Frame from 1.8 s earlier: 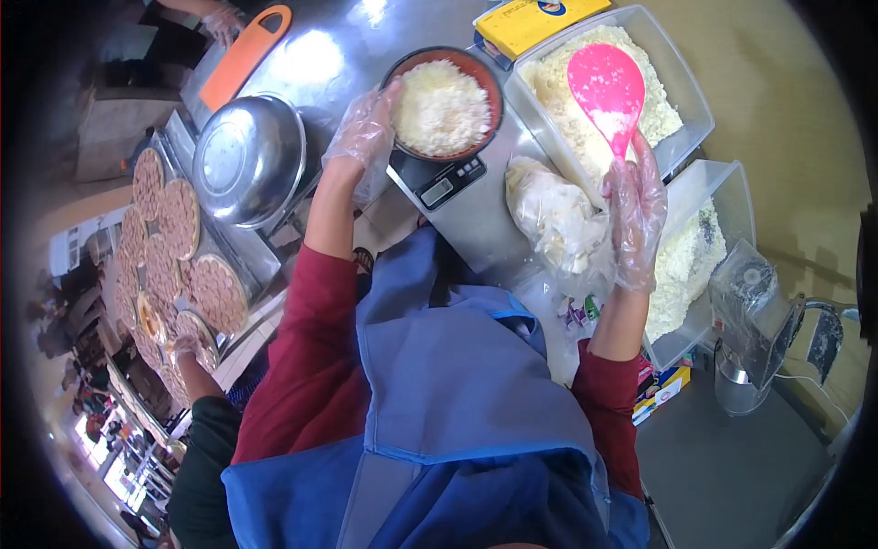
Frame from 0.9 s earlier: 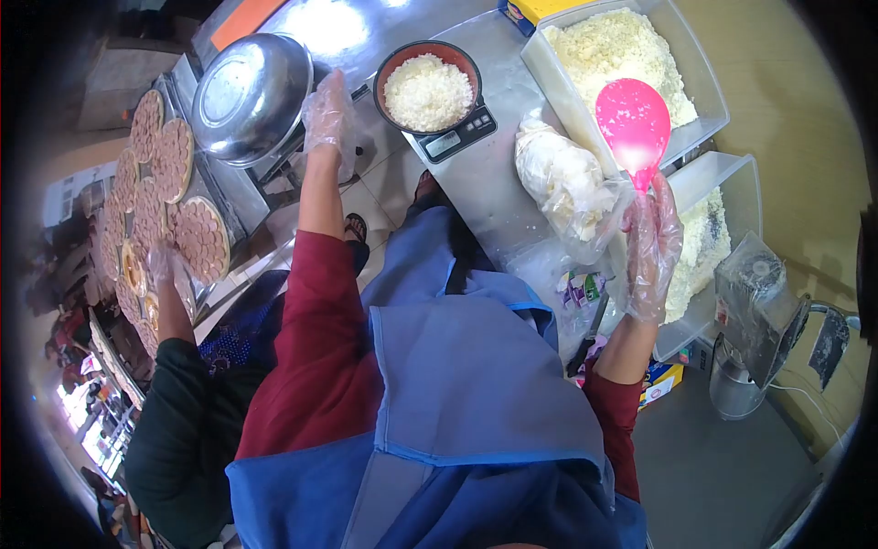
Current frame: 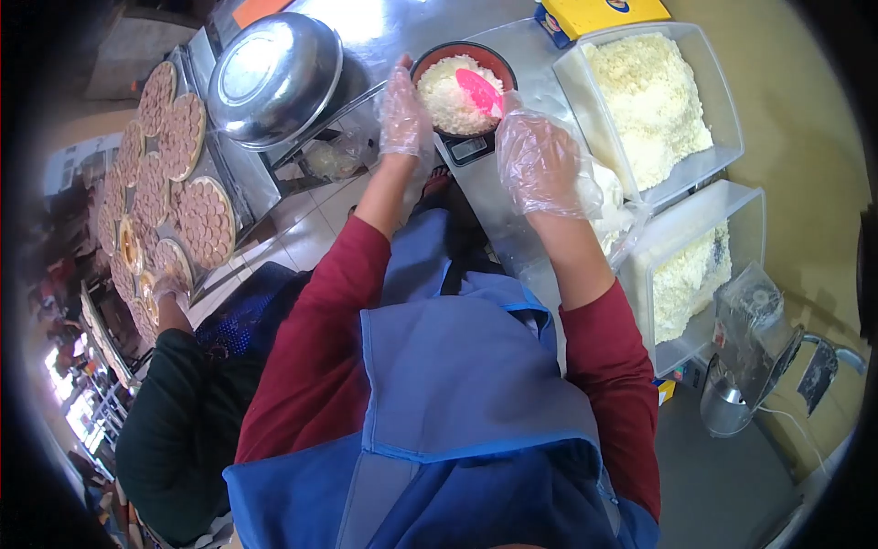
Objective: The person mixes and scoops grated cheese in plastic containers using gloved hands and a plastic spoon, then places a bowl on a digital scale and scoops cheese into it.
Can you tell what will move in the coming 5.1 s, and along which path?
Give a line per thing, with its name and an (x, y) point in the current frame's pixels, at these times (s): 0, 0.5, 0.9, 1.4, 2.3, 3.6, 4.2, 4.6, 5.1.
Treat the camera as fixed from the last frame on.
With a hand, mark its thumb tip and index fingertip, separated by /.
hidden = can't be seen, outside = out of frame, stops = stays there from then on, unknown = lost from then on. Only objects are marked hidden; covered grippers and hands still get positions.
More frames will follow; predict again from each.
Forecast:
pink plastic spoon: (484, 95) (473, 91) (485, 97) (591, 70) (486, 89) (490, 88) (464, 93) (487, 91) (498, 79)
left hand: (403, 71)/(409, 57) (382, 78)/(411, 54) (359, 74)/(382, 53) (330, 86)/(358, 61) (392, 76)/(401, 61) (389, 80)/(404, 64) (411, 77)/(406, 58) (362, 82)/(383, 60) (355, 83)/(375, 63)
right hand: (506, 120)/(509, 110) (485, 120)/(493, 115) (503, 124)/(504, 118) (608, 116)/(601, 105) (527, 122)/(513, 88) (515, 111)/(512, 100) (475, 121)/(486, 110) (511, 123)/(504, 120) (526, 117)/(519, 111)

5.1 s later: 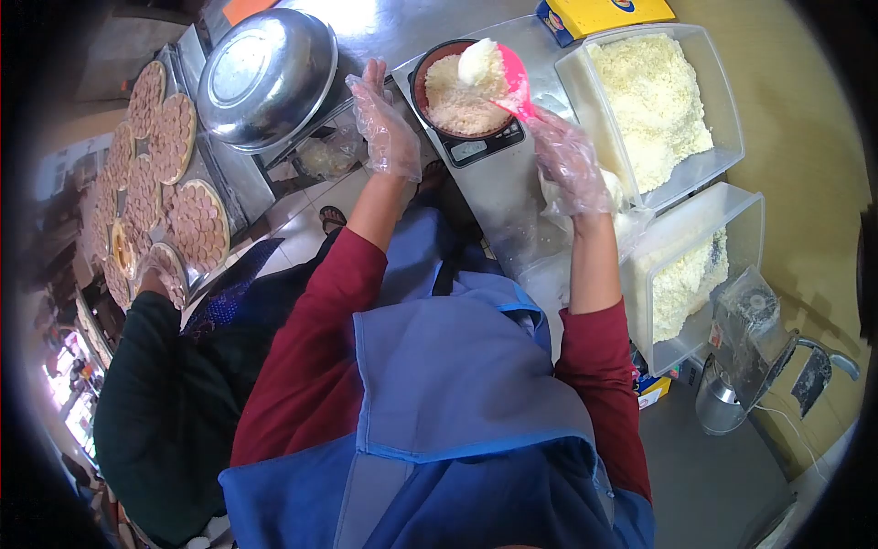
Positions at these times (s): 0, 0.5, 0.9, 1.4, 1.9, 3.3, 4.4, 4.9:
pink plastic spoon: (502, 81) (670, 114) (502, 74) (463, 92) (492, 91) (565, 78) (498, 94) (494, 93)
left hand: (352, 84)/(372, 62) (392, 79)/(402, 62) (403, 78)/(414, 60) (415, 72)/(423, 56) (373, 78)/(380, 63) (401, 85)/(399, 69) (356, 82)/(365, 63) (350, 88)/(362, 69)
right hand: (532, 122)/(523, 114) (671, 159)/(685, 130) (519, 116)/(522, 82) (476, 121)/(484, 105) (516, 125)/(515, 112) (590, 136)/(598, 101) (525, 124)/(523, 114) (525, 124)/(522, 115)

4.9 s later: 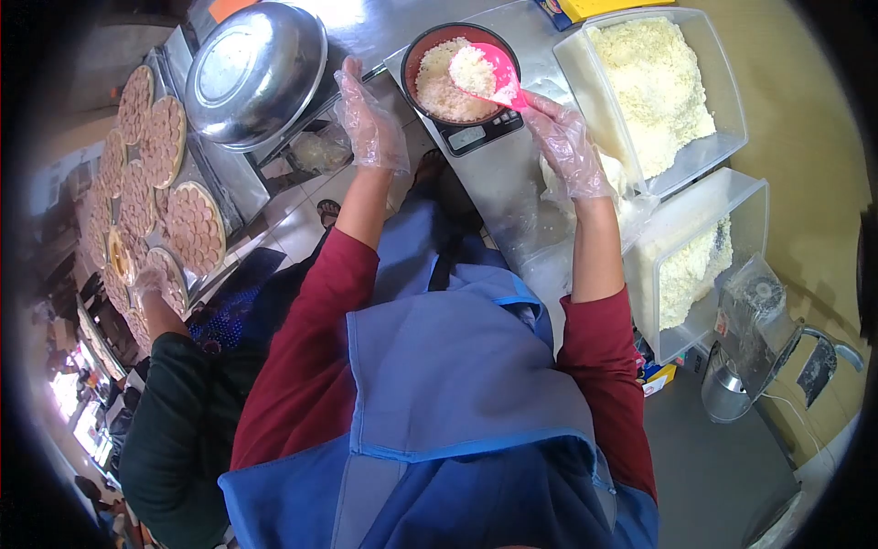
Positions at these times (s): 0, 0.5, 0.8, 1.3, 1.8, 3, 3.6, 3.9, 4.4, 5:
pink plastic spoon: (491, 78) (579, 59) (675, 86) (459, 85) (473, 80) (585, 61) (499, 53) (453, 80) (505, 42) (646, 37)
red and black bowl: (461, 75) (461, 75) (461, 75) (461, 75) (461, 75) (461, 75) (460, 75) (459, 76) (475, 68) (608, 32)
left hand: (340, 79)/(352, 59) (359, 75)/(356, 61) (371, 75)/(366, 58) (406, 82)/(402, 63) (397, 80)/(391, 61) (401, 78)/(392, 62) (411, 77)/(416, 83) (419, 83)/(412, 70) (430, 70)/(437, 51) outside
right hand: (525, 110)/(521, 100) (597, 109)/(593, 97) (678, 128)/(690, 100) (493, 115)/(488, 91) (502, 111)/(502, 96) (613, 110)/(607, 97) (528, 107)/(524, 74) (477, 105)/(483, 88) (548, 108)/(540, 70) (668, 122)/(674, 77)

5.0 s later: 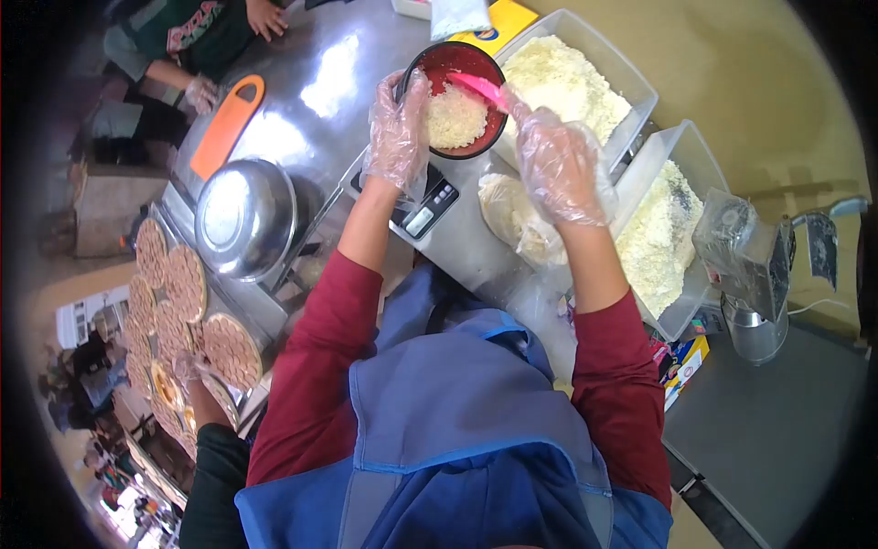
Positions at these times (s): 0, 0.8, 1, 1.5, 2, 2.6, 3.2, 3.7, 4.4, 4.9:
pink plastic spoon: (479, 86) (603, 65) (553, 82) (599, 115) (557, 117) (406, 123) (568, 35) (562, 94) (560, 117) (410, 234)
red and black bowl: (454, 100) (579, 45) (553, 25) (423, 95) (400, 173) (416, 119) (557, 32) (567, 30) (394, 184) (389, 178)
left hand: (426, 79)/(409, 77) (570, 76)/(577, 18) (549, 37)/outside (371, 82)/(383, 95) (369, 175)/(363, 171) (373, 132)/(364, 113) (554, 36)/outside (566, 54)/outside (354, 201)/(359, 182) (356, 179)/(347, 179)
right hand: (530, 138)/(516, 101) (612, 103)/(615, 64) (585, 128)/(582, 87) (604, 157)/(611, 138) (570, 154)/(572, 136) (468, 147)/(436, 113) (613, 85)/(592, 33) (591, 126)/(584, 103) (578, 153)/(579, 130) (442, 226)/(444, 223)

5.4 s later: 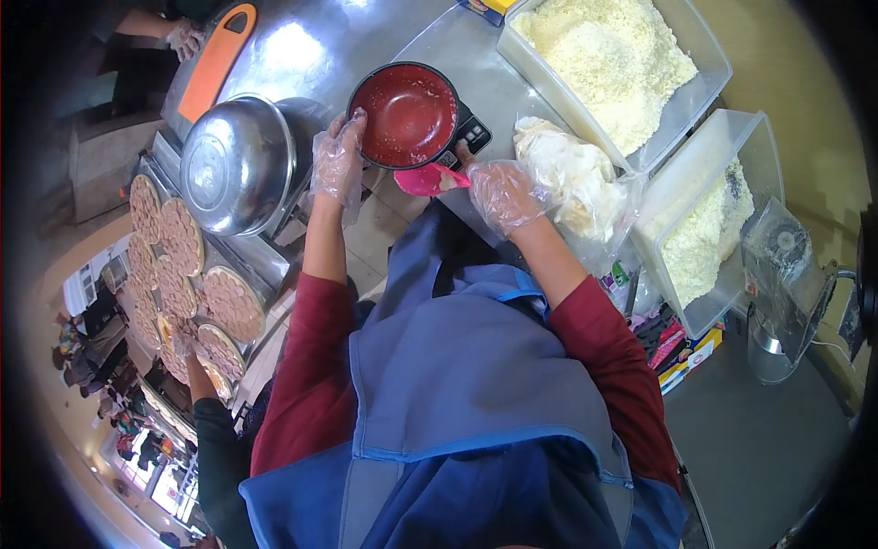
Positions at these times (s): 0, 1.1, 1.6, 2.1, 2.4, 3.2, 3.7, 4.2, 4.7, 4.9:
pink plastic spoon: (429, 178) (431, 173) (434, 187) (637, 54) (600, 70) (647, 57) (503, 50) (411, 95) (617, 51) (592, 63)
left hand: (362, 115)/(352, 112) (361, 115)/(364, 117) (363, 124)/(366, 123) (407, 81)/(371, 46) (490, 101)/(468, 53) outside/(614, 3) (326, 59)/(376, 11) (244, 158)/(284, 115) unknown
right hand: (477, 174)/(461, 142) (475, 168)/(466, 141) (489, 196)/(477, 165) (653, 77)/(657, 77) (597, 85)/(602, 81) (655, 77)/(649, 76) (536, 86)/(532, 66) (469, 134)/(446, 90) (626, 78)/(632, 60) (594, 79)/(592, 75)

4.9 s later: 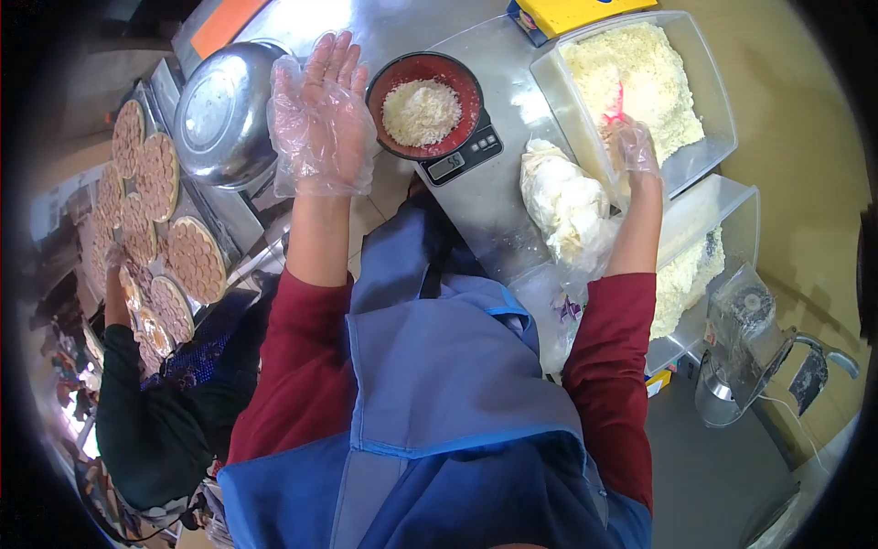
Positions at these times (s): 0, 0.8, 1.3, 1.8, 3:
pink plastic spoon: (615, 106) (666, 110) (481, 96) (482, 85) (619, 113)
left hand: (284, 66)/(334, 40) (626, 40)/(636, 57) (288, 83)/(359, 53) (238, 124)/(293, 91) (262, 105)/(307, 80)
right hand: (612, 121)/(610, 116) (665, 137)/(658, 135) (502, 136)/(504, 104) (507, 132)/(513, 104) (623, 135)/(631, 135)

